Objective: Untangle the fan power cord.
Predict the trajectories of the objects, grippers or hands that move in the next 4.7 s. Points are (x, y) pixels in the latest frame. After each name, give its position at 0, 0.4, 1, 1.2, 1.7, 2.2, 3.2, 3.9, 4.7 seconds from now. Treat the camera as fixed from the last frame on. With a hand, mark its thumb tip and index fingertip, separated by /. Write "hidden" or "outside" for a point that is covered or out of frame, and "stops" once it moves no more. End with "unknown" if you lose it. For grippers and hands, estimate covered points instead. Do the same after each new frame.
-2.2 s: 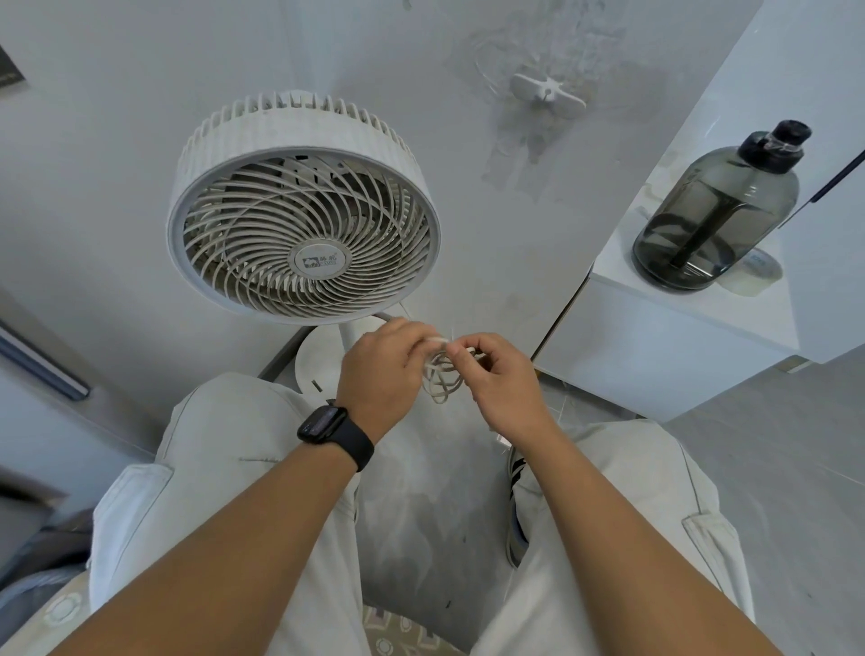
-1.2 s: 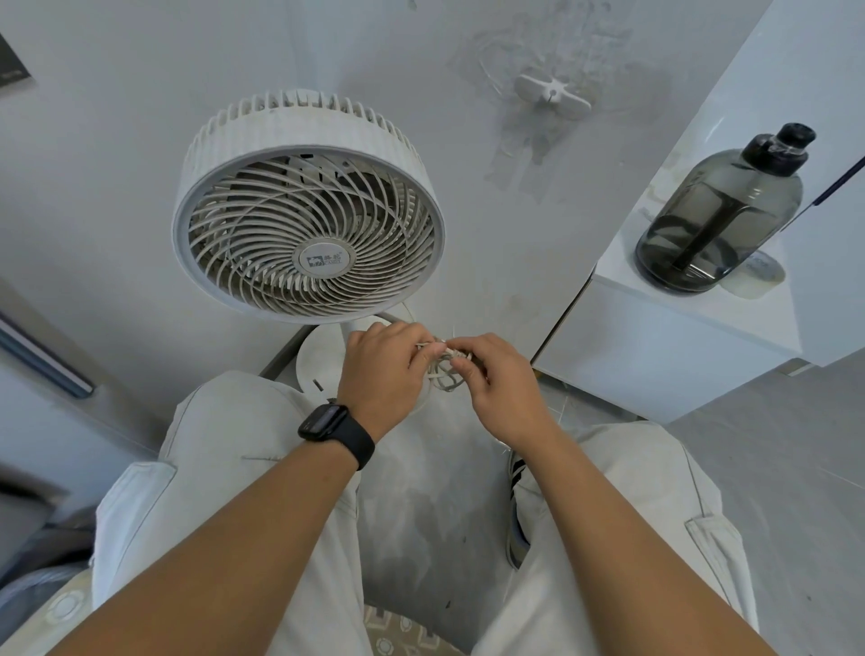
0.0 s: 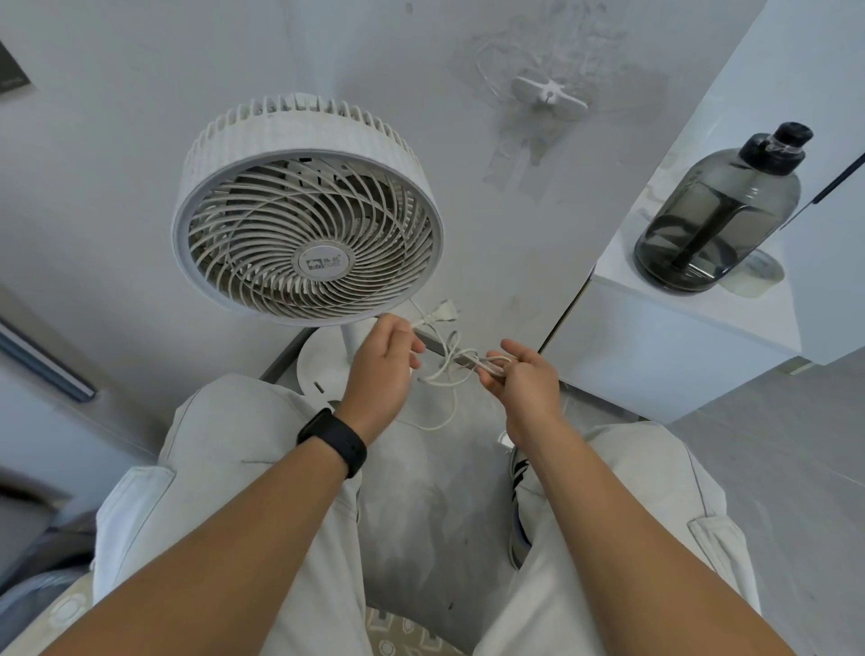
white fan power cord: (450, 357) (465, 361) (467, 360) (484, 353) (455, 353) (450, 365) (452, 379) (462, 379) (468, 365)
left hand: (401, 325)/(416, 341) (459, 372)/(466, 378) (464, 368)/(466, 386) (453, 377)/(458, 387) (436, 377)/(426, 322) (455, 382)/(455, 356) (432, 383)/(462, 375) (431, 380)/(448, 365) (447, 361)/(450, 362)
right hand: (502, 372)/(500, 347) (470, 340)/(445, 352) (482, 342)/(465, 348) (551, 320)/(538, 318) (508, 331)/(497, 341) (488, 336)/(473, 349) (492, 334)/(488, 327) (485, 343)/(488, 358) (530, 323)/(515, 325)

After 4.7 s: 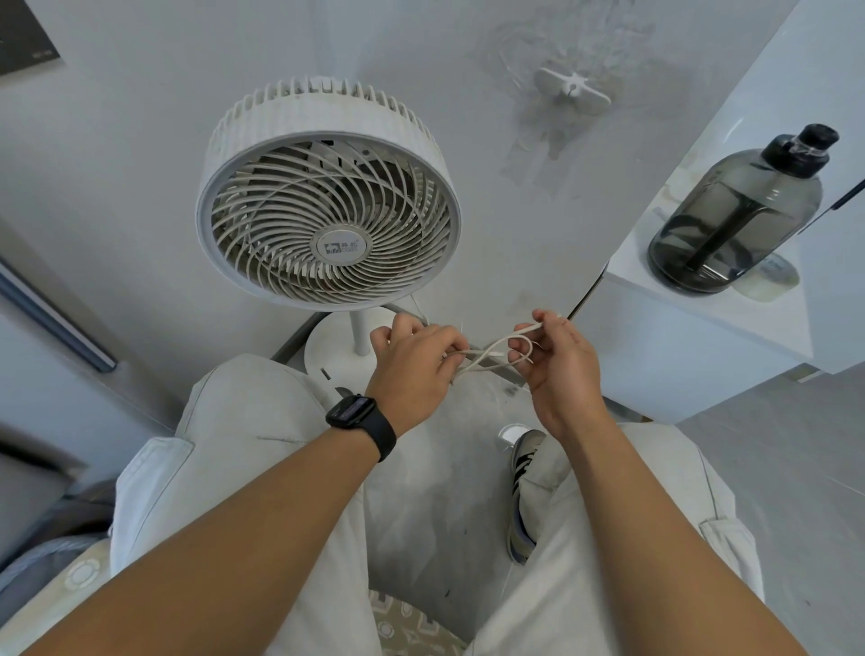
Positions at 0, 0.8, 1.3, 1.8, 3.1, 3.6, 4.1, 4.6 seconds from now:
left hand: (460, 351)/(463, 352) (459, 328)/(455, 335) (467, 358)/(480, 333) (468, 350)/(473, 320) (482, 360)/(482, 360) (469, 347)/(475, 366) (477, 353)/(474, 377) (483, 367)/(478, 382)
right hand: (545, 316)/(530, 318) (506, 323)/(500, 340) (474, 363)/(477, 336) (494, 328)/(478, 350) (510, 323)/(500, 332) (522, 336)/(507, 343) (483, 337)/(468, 351) (493, 337)/(482, 354)

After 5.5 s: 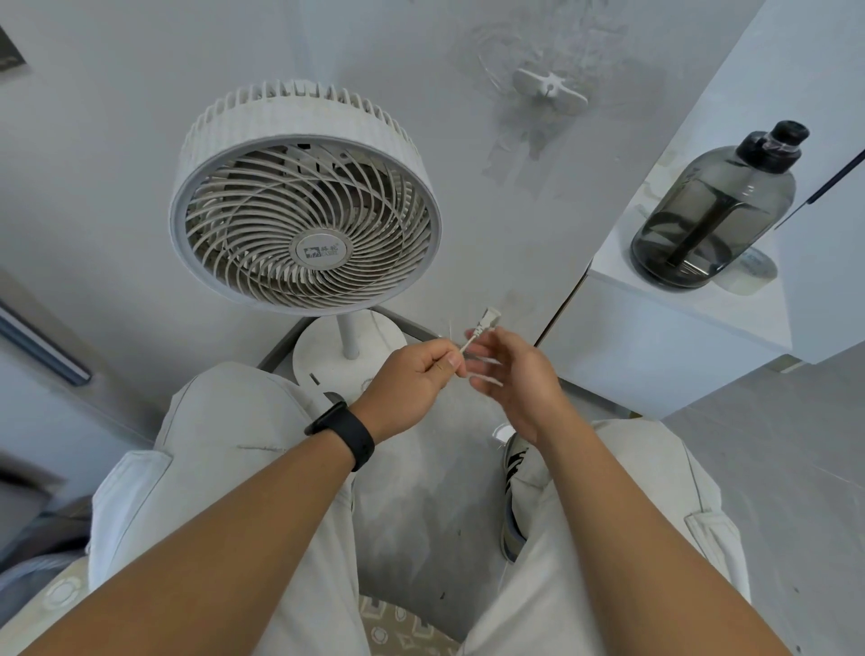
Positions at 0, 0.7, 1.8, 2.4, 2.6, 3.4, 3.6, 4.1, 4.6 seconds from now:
left hand: (453, 353)/(460, 377) (453, 357)/(459, 374) (453, 359)/(463, 363) (415, 362)/(435, 326) (453, 386)/(458, 352) (458, 354)/(454, 361) (450, 346)/(456, 362) (441, 340)/(447, 352) (446, 348)/(446, 370)
right hand: (494, 330)/(466, 339) (496, 330)/(481, 335) (532, 322)/(510, 358) (496, 335)/(492, 374) (503, 354)/(492, 386) (520, 327)/(506, 322) (517, 319)/(508, 317) (503, 330)/(484, 329) (466, 345)/(451, 349)

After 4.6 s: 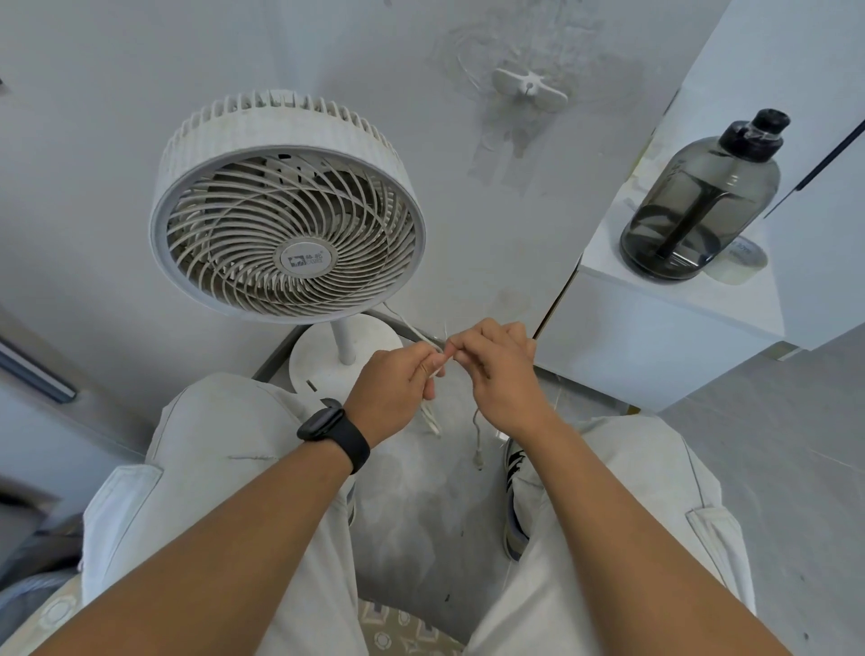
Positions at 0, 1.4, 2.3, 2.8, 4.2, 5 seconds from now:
white fan power cord: (442, 358) (436, 396) (433, 358) (431, 350) (426, 354) (428, 369)
left hand: (436, 351)/(437, 374) (425, 340)/(424, 369) (417, 326)/(412, 338) (413, 316)/(412, 335) (407, 323)/(395, 341) (411, 334)/(390, 350)
right hand: (456, 348)/(442, 353) (425, 360)/(433, 382) (467, 375)/(456, 380) (448, 359)/(439, 369) (454, 362)/(442, 374) (456, 374)/(445, 380)

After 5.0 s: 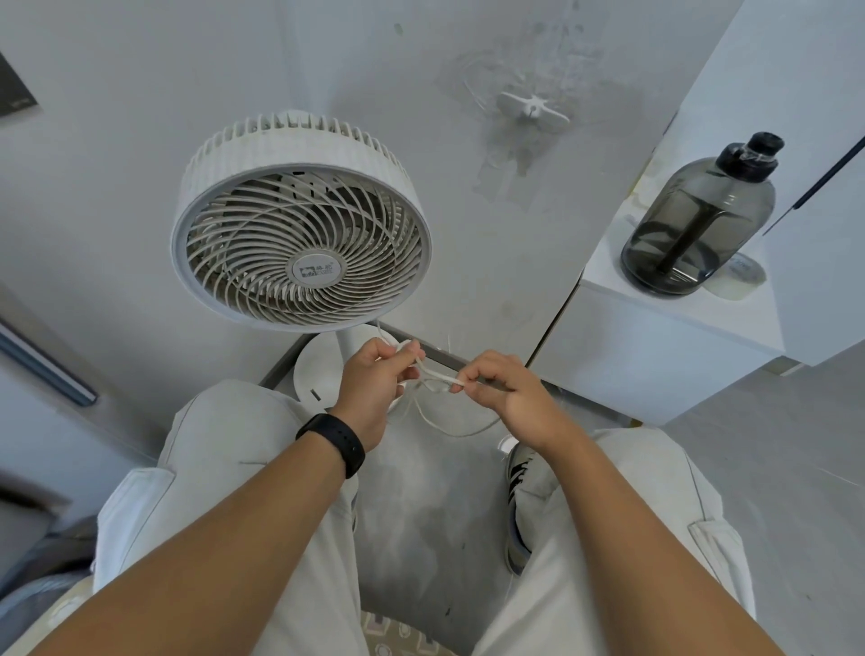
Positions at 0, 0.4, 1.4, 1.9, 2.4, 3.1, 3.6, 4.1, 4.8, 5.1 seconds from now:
white fan power cord: (432, 377) (442, 383) (438, 480) (468, 413) (421, 387) (470, 345) (474, 366) (513, 354) (584, 304) (572, 347)
left hand: (417, 343)/(396, 358) (429, 351)/(413, 366) (405, 358)/(401, 353) (445, 366)/(450, 333) (437, 350)/(432, 304) (452, 365)/(467, 374) (451, 371)/(444, 327) (473, 364)/(449, 390) (522, 295)/(503, 321) (550, 287)/(543, 300)
right hand: (460, 383)/(450, 388) (456, 405)/(462, 415) (555, 324)/(535, 323) (498, 376)/(496, 343) (439, 413)/(436, 427) (511, 327)/(500, 316) (484, 344)/(477, 349) (574, 321)/(568, 331) (662, 312)/(645, 329) (574, 279)/(553, 270)

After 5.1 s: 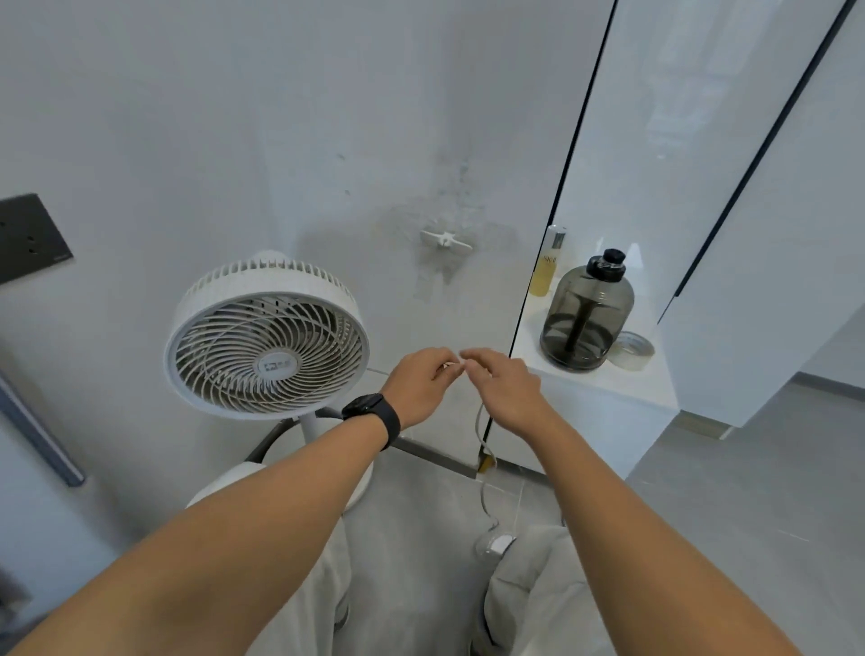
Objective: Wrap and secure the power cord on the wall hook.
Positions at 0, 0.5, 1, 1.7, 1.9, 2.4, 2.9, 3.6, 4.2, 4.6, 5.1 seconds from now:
white fan power cord: (478, 410) (450, 274) (419, 225) (450, 234) (458, 238) (450, 295) (434, 264) (417, 245) (420, 240) (423, 237) (434, 235)
left hand: (458, 365)/(456, 376) (419, 302)/(428, 296) (426, 294)/(399, 252) (433, 282)/(416, 243) (425, 282)/(416, 254) (426, 272)/(429, 259) (431, 267)/(437, 277) (415, 250)/(421, 252) (413, 242)/(418, 245) (414, 238)/(420, 237) (425, 240)/(435, 228)
right hand: (470, 357)/(459, 353) (481, 257)/(475, 259) (451, 191)/(451, 193) (478, 237)/(477, 232) (478, 252)/(474, 248) (458, 268)/(458, 259) (456, 276)/(435, 255) (433, 240)/(428, 226) (432, 243)/(425, 238) (450, 253)/(426, 237) (434, 249)/(432, 247)

